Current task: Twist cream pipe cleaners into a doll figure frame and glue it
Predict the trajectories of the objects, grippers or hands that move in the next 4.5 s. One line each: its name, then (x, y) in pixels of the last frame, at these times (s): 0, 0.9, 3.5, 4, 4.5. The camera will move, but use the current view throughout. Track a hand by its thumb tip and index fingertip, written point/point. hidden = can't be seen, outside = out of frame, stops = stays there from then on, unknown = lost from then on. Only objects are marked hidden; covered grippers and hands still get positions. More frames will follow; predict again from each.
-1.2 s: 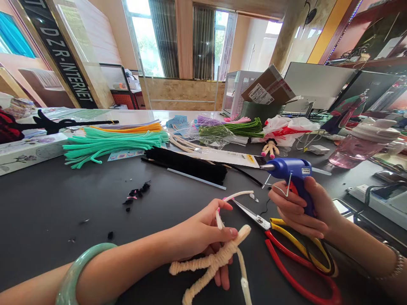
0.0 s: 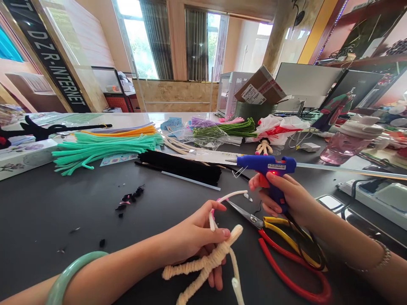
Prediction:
cream pipe cleaner doll frame: (218, 255) (209, 251) (218, 247) (207, 230) (205, 229)
blue hot glue gun: (269, 167) (273, 173) (262, 192) hidden hidden
left hand: (236, 231)/(227, 217) (211, 225)/(212, 207) (202, 256)/(206, 258) (199, 235)/(199, 248) (202, 236)/(199, 242)
right hand: (264, 175)/(256, 188) (257, 186)/(254, 183) (254, 211)/(257, 207) unknown

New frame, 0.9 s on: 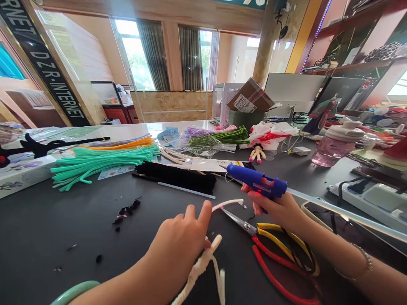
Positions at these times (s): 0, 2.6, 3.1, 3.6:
cream pipe cleaner doll frame: (203, 262) (212, 257) (201, 241) (199, 239)
blue hot glue gun: (259, 181) (251, 201) hidden hidden
left hand: (204, 235)/(206, 217) (196, 267)/(201, 269) (193, 246)/(193, 259) (196, 247)/(194, 253)
right hand: (245, 194)/(244, 192) (243, 219)/(246, 215) unknown

